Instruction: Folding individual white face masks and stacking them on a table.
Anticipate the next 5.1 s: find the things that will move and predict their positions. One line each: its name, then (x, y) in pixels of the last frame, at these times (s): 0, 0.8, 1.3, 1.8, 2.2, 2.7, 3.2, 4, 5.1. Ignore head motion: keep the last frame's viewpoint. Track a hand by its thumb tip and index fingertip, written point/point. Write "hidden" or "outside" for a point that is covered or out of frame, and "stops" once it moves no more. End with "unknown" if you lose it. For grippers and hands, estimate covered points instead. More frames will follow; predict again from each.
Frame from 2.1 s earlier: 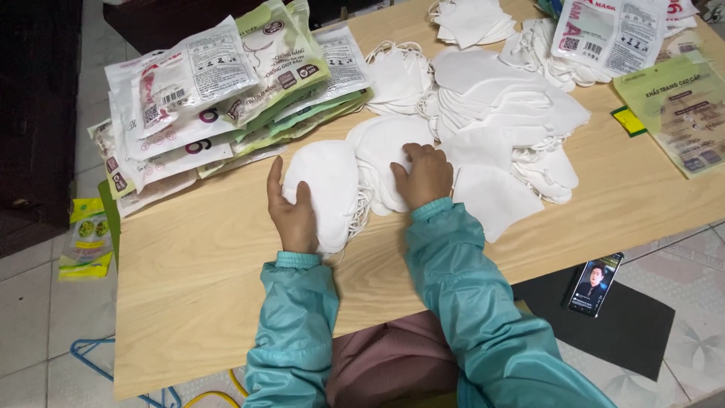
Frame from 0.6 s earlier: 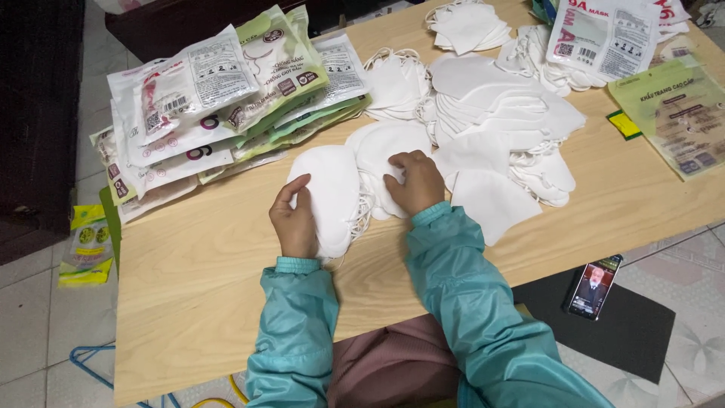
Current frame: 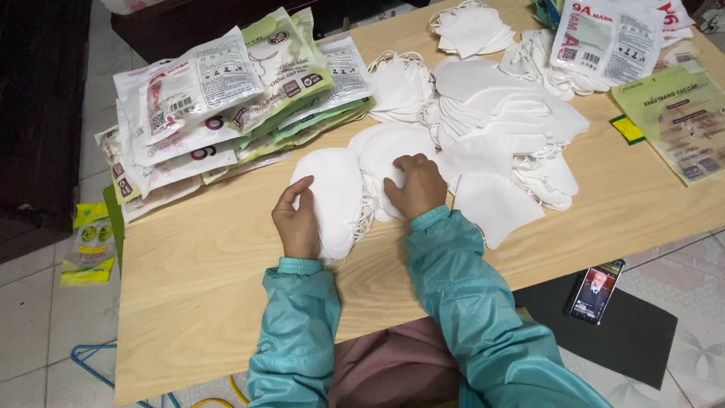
stack of folded white masks: (330, 202) (334, 211) (324, 207) (333, 208) stops
white face mask: (394, 159) (339, 188) (324, 200) (332, 201) (335, 204) hidden hidden hidden hidden
white face mask: hidden (396, 159) (396, 159) (396, 159) (394, 155) (352, 181) (331, 200) (331, 208) hidden
white face mask: hidden hidden hidden hidden hidden (400, 159) (400, 159) (380, 170) (394, 153)
left hand: (306, 193)/(309, 178) (316, 184)/(316, 179) (298, 191)/(293, 187) (307, 193)/(305, 179) (310, 197)/(310, 184) (315, 185)/(317, 180) (297, 191)/(302, 193) (311, 185)/(313, 178) (316, 194)/(306, 175)
right hand: (388, 182)/(397, 165) (338, 206)/(333, 194) (382, 189)/(385, 172) (379, 184)/(386, 174) (383, 178)/(382, 167) (354, 185)/(356, 182) (407, 156)/(423, 140) (397, 151)/(405, 148) (418, 146)/(427, 138)

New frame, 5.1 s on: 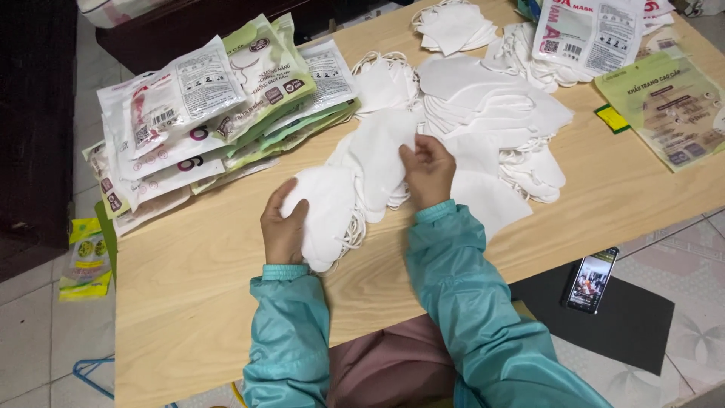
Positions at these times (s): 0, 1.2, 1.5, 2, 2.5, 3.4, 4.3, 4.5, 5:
stack of folded white masks: (324, 216) (321, 217) (326, 218) (325, 223) (323, 220) (328, 223) (332, 232) stops
white face mask: (381, 155) (320, 210) (325, 212) hidden hidden hidden hidden hidden hidden
white face mask: hidden (372, 160) (369, 150) (318, 203) (321, 213) (323, 215) hidden hidden hidden
white face mask: hidden hidden hidden (372, 151) (373, 157) (356, 169) (337, 201) (337, 202) (358, 189)
left hand: (304, 200)/(293, 182) (304, 201)/(289, 189) (305, 195)/(305, 190) (299, 194)/(298, 190) (303, 199)/(296, 199) (284, 194)/(269, 176) (297, 186)/(310, 177) (312, 197)/(303, 183) (307, 191)/(303, 177)
right hand: (403, 148)/(412, 138) (392, 158)/(398, 152) (390, 150)/(398, 148) (353, 173)/(359, 168) (392, 165)/(412, 142) (370, 161)/(375, 153) (342, 188)/(343, 177) (343, 182)/(347, 169) (370, 166)/(377, 160)

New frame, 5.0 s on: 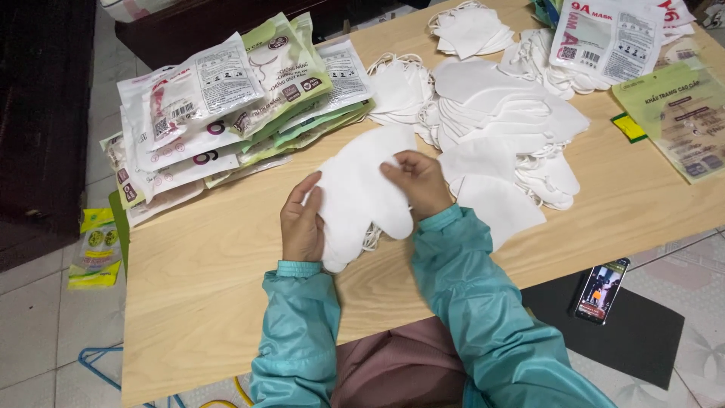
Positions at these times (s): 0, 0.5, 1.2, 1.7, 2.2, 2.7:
white face mask: (369, 188) (353, 201) (352, 204) (352, 206) hidden hidden
white face mask: (387, 147) (387, 147) (387, 155) (399, 135) (342, 194) (347, 199)
right hand: (383, 166)/(390, 161) (362, 181)/(365, 180) (405, 150)/(422, 139) (429, 135)/(433, 130) (368, 181)/(371, 178) (400, 161)/(411, 149)

